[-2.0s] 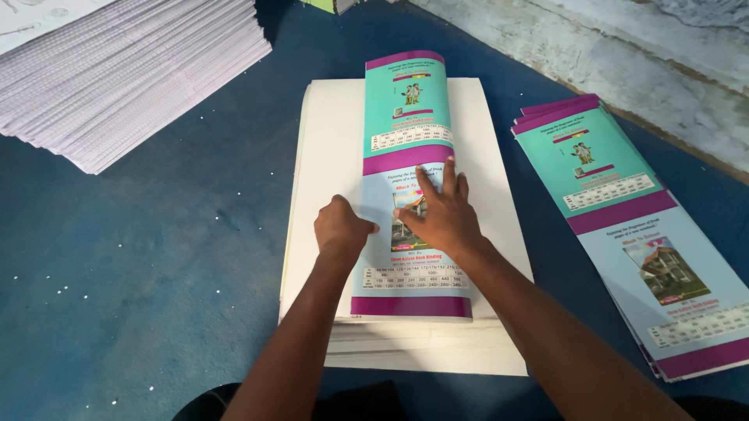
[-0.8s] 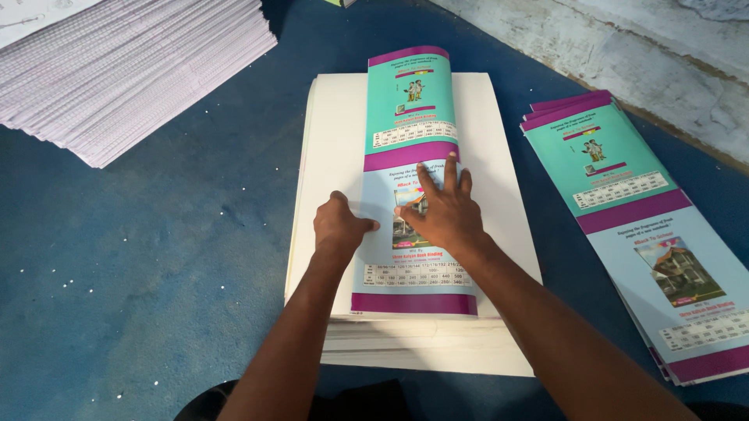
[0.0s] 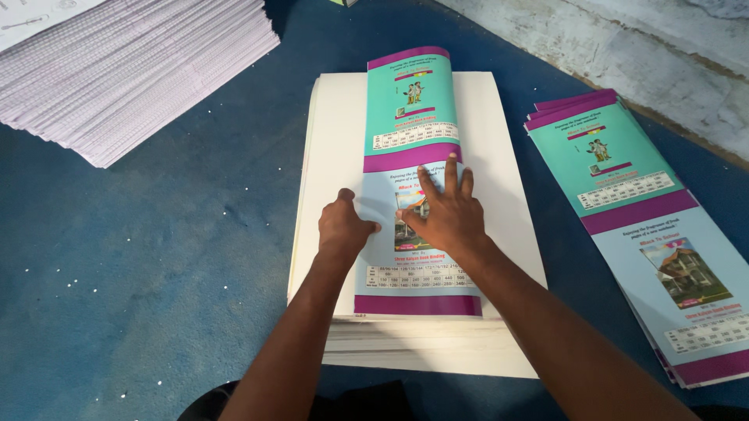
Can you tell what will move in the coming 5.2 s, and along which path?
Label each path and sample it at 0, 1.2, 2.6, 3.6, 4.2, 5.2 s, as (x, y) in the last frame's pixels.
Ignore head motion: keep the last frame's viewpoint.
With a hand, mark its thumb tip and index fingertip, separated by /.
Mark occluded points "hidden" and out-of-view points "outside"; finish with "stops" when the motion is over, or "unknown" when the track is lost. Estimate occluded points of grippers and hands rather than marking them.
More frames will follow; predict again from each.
teal, blue and purple notebook cover sheet: (413, 173) (410, 137) (414, 132) (413, 130) stops
teal, blue and purple notebook cover sheet: (413, 173) (410, 137) (414, 132) (413, 130) stops
left hand: (378, 230)/(350, 198) (398, 194)/(400, 159) (406, 197)/(404, 150) (407, 193)/(403, 151) (405, 187)/(402, 138) (404, 189)/(401, 142)
right hand: (399, 218)/(422, 170) (412, 159)/(424, 128) (540, 191)/(548, 185) (473, 146)/(451, 124) (460, 85)/(453, 57) (466, 99)/(451, 78)

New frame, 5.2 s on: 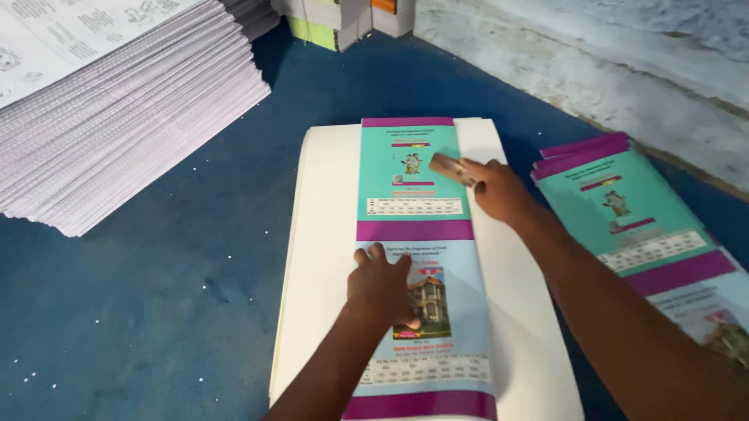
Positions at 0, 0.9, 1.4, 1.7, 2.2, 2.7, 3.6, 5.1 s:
teal, blue and purple notebook cover sheet: (415, 239) (421, 263) (423, 265) (423, 264) (420, 263) (421, 266) (567, 250) (682, 310)
teal, blue and purple notebook cover sheet: (415, 239) (416, 251) (417, 254) (417, 252) (414, 251) (414, 252) (558, 244) hidden
left hand: (413, 329)/(405, 257) (414, 343)/(405, 262) (413, 344)/(404, 261) (410, 345)/(403, 261) (410, 343)/(392, 263) (412, 342)/(389, 269) (425, 329)/(415, 292) (304, 394)/(249, 347)
right hand: (483, 185)/(461, 160) (514, 333)/(479, 305) (539, 412)/(489, 398) outside/(488, 414) (561, 326)/(562, 288) (580, 340)/(582, 315) (666, 296)/(675, 281) (536, 358)/(561, 343)

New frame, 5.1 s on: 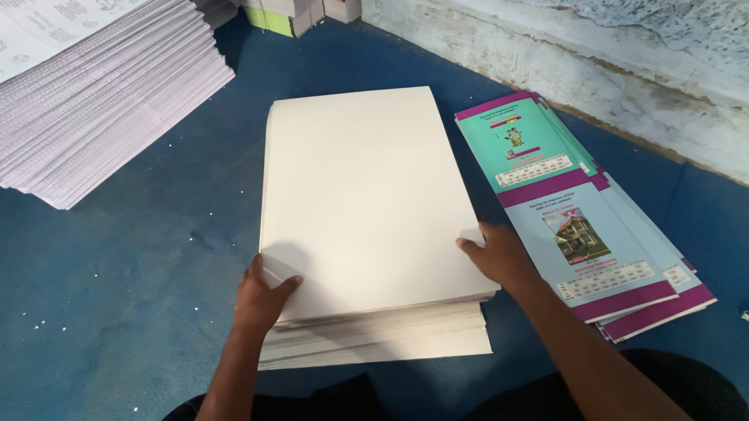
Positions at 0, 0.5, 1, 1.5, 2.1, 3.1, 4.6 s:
left hand: (301, 279)/(256, 257) (262, 252)/(256, 259) (275, 268)/(263, 258) (274, 265)/(257, 257) (273, 263)/(256, 253) (273, 277)/(266, 272) (222, 287)/(313, 256)
right hand: (460, 242)/(479, 234) (472, 217)/(470, 210) (459, 239)/(462, 228) (461, 240)/(463, 225) (459, 241)/(459, 225) stops

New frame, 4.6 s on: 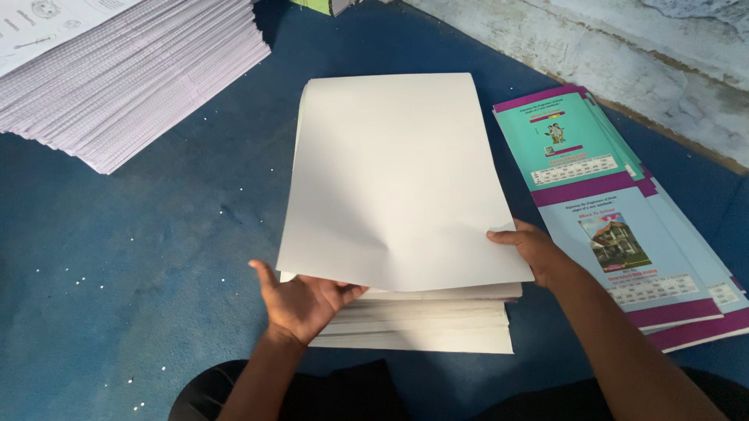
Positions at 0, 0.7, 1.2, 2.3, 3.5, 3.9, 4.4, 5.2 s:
teal, blue and purple notebook cover sheet: (586, 196) (586, 196) (586, 196) (586, 196) (396, 143) (398, 152) (395, 159) (395, 160)
left hand: (248, 260)/(338, 239) (303, 230)/(372, 250) (314, 238)/(319, 235) (361, 251)/(345, 226) (357, 200)/(368, 209) (356, 209)/(346, 213) (357, 220)/(339, 212) (353, 221)/(338, 209)
right hand: (489, 233)/(488, 226) (486, 233)/(487, 224) (513, 219)/(519, 202) (495, 189)/(501, 172) (388, 181)/(403, 139) (388, 190)/(406, 149) (380, 196)/(396, 153) (376, 198)/(394, 155)

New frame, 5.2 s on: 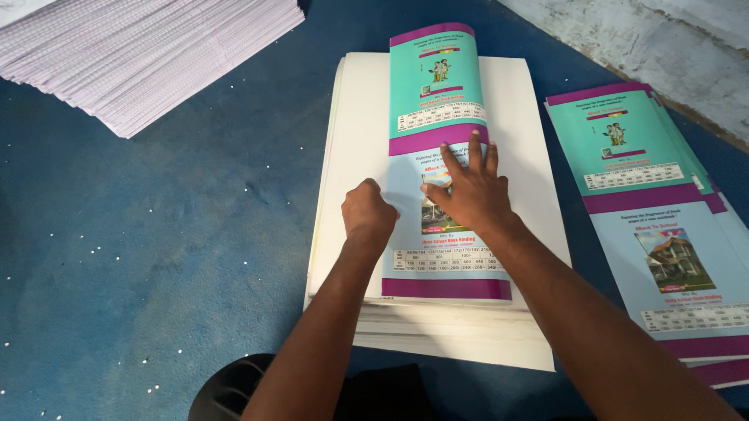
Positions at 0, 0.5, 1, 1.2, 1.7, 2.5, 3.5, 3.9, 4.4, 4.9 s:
left hand: (394, 215)/(378, 201) (394, 213)/(396, 197) (415, 230)/(423, 189) (417, 225)/(435, 180) (435, 236)/(424, 199) (440, 242)/(428, 195) (438, 243)/(429, 197) (441, 238)/(429, 193) (439, 231)/(427, 176) (437, 220)/(423, 168)
right hand: (422, 192)/(444, 146) (420, 194)/(441, 150) (437, 188)/(452, 148) (438, 190)/(452, 151) (444, 185)/(459, 154) (559, 244)/(580, 246) (510, 219)/(483, 196) (499, 158)/(482, 135) (496, 104)/(484, 76) (487, 66)/(475, 49)

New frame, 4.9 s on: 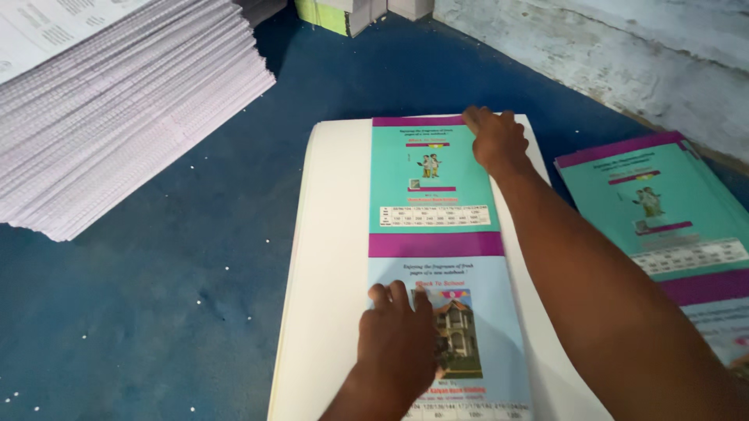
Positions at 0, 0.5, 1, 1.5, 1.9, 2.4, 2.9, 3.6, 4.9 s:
teal, blue and purple notebook cover sheet: (438, 254) (438, 258) (442, 272) (442, 286) (441, 289) (442, 292) (445, 298) (446, 302) (724, 298)
left hand: (435, 372)/(412, 290) (435, 377)/(412, 294) (438, 398)/(419, 305) (432, 403)/(417, 310) (431, 412)/(417, 319) (431, 413)/(416, 321) (433, 420)/(413, 331) outside/(413, 335) (352, 403)/(333, 354)
right hand: (486, 136)/(470, 115) (483, 151)/(472, 123) (499, 228)/(478, 204) (516, 313)/(486, 284) (549, 416)/(502, 384) outside outside (627, 406)/(626, 377) outside

